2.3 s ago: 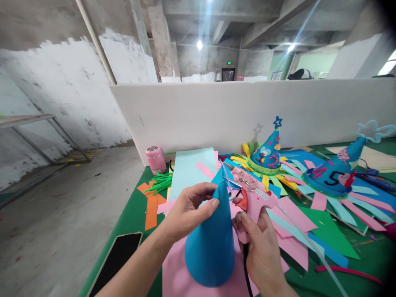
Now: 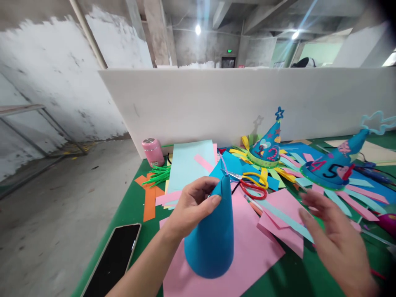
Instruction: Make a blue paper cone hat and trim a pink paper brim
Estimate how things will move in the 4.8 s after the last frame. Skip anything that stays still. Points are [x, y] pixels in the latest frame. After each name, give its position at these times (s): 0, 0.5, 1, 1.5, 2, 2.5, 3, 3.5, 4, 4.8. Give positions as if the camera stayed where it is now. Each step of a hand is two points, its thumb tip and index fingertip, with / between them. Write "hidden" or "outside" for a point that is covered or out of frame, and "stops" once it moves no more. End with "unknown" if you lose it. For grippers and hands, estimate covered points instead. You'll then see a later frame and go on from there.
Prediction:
blue paper cone: [212, 231] [207, 241] [206, 242] stops
left hand: [222, 196]/[224, 188] [222, 197]/[223, 189] [222, 199]/[225, 184] [221, 197]/[225, 184] [222, 199]/[224, 188] [223, 197]/[224, 190] [225, 201]/[224, 192] [194, 190]/[202, 194] [223, 196]/[225, 189] [222, 196]/[222, 193]
right hand: [302, 213]/[306, 198] [218, 192]/[220, 165] [220, 194]/[211, 178] [220, 195]/[210, 178] [223, 197]/[214, 176] [225, 194]/[215, 179] [224, 194]/[215, 179] [225, 192]/[217, 180] [224, 194]/[215, 183] [237, 194]/[224, 178]

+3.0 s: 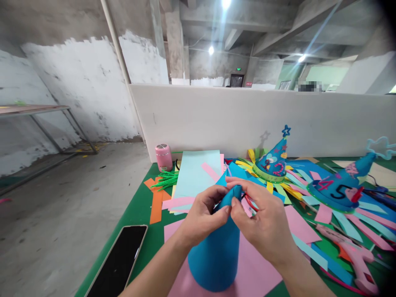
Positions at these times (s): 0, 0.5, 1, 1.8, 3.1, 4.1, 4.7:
left hand: [236, 206]/[234, 198] [207, 195]/[214, 198] [235, 201]/[236, 196] [234, 201]/[234, 199] [233, 200]/[233, 196] [233, 194]/[232, 195] [234, 194]/[232, 196]
right hand: [236, 200]/[227, 186] [236, 198]/[229, 187] [236, 200]/[227, 189] [247, 201]/[235, 186] [238, 218]/[246, 195] [226, 223]/[236, 195] [227, 223]/[235, 195]

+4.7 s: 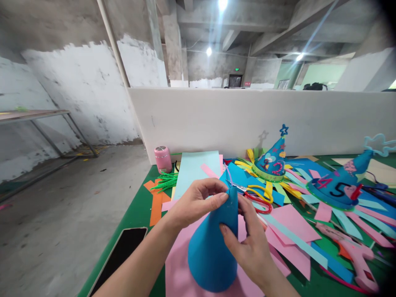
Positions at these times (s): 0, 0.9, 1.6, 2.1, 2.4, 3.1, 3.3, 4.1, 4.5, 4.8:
blue paper cone: [215, 243] [215, 244] [214, 243] [215, 243] [216, 243] [215, 241] [215, 241] [220, 242] [222, 236] [223, 231]
left hand: [231, 195]/[229, 197] [226, 200]/[227, 201] [228, 193]/[232, 202] [224, 202]/[229, 195] [216, 204]/[222, 200] [207, 196]/[212, 201] [192, 197]/[195, 211] [229, 203]/[227, 196] [193, 219]/[198, 222] [209, 255]/[196, 229]
right hand: [225, 223]/[232, 196] [225, 224]/[235, 198] [226, 224]/[236, 197] [224, 223]/[231, 196] [224, 223]/[234, 196] [224, 224]/[234, 196] [223, 223]/[234, 195] [224, 227]/[234, 195] [236, 234]/[246, 195] [243, 239]/[242, 205]

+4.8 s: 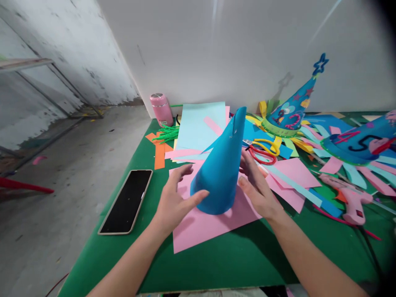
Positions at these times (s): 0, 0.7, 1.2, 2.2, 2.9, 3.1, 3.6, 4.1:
blue paper cone: [219, 170] [218, 175] [205, 173] [195, 168] [188, 141] [192, 129] [172, 132] [155, 134]
large pink paper sheet: [217, 216] [217, 216] [230, 205] [230, 206] [257, 169] [252, 160] [232, 163] [212, 167]
left hand: [204, 189]/[193, 170] [198, 179]/[189, 160] [217, 167]/[203, 152] [197, 161]/[180, 151] [171, 115]/[155, 115] [186, 113]/[162, 103] unknown
right hand: [240, 178]/[243, 149] [253, 172]/[240, 160] [265, 169]/[250, 156] [305, 181]/[293, 183] [239, 209]/[230, 180] [244, 189]/[228, 165] [253, 194]/[246, 188] [260, 148]/[261, 146]

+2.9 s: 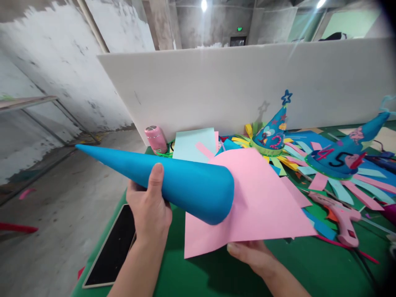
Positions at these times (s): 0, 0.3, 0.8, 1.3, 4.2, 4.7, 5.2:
blue paper cone: [176, 183] [177, 176] [161, 178] [146, 180] [125, 150] [128, 153] [129, 157]
large pink paper sheet: [241, 202] [235, 195] [217, 200] [200, 204] [192, 173] [194, 177] [199, 175]
red and yellow scissors: [250, 172] [250, 172] [250, 172] [247, 169] [224, 219] stops
left hand: [160, 162]/[148, 159] [171, 163]/[153, 151] unknown
right hand: [229, 246]/[221, 211] [231, 225]/[218, 195] [245, 224]/[239, 216] [251, 170]/[253, 167] [218, 226]/[211, 224] [222, 226]/[215, 235] [222, 230]/[214, 232]

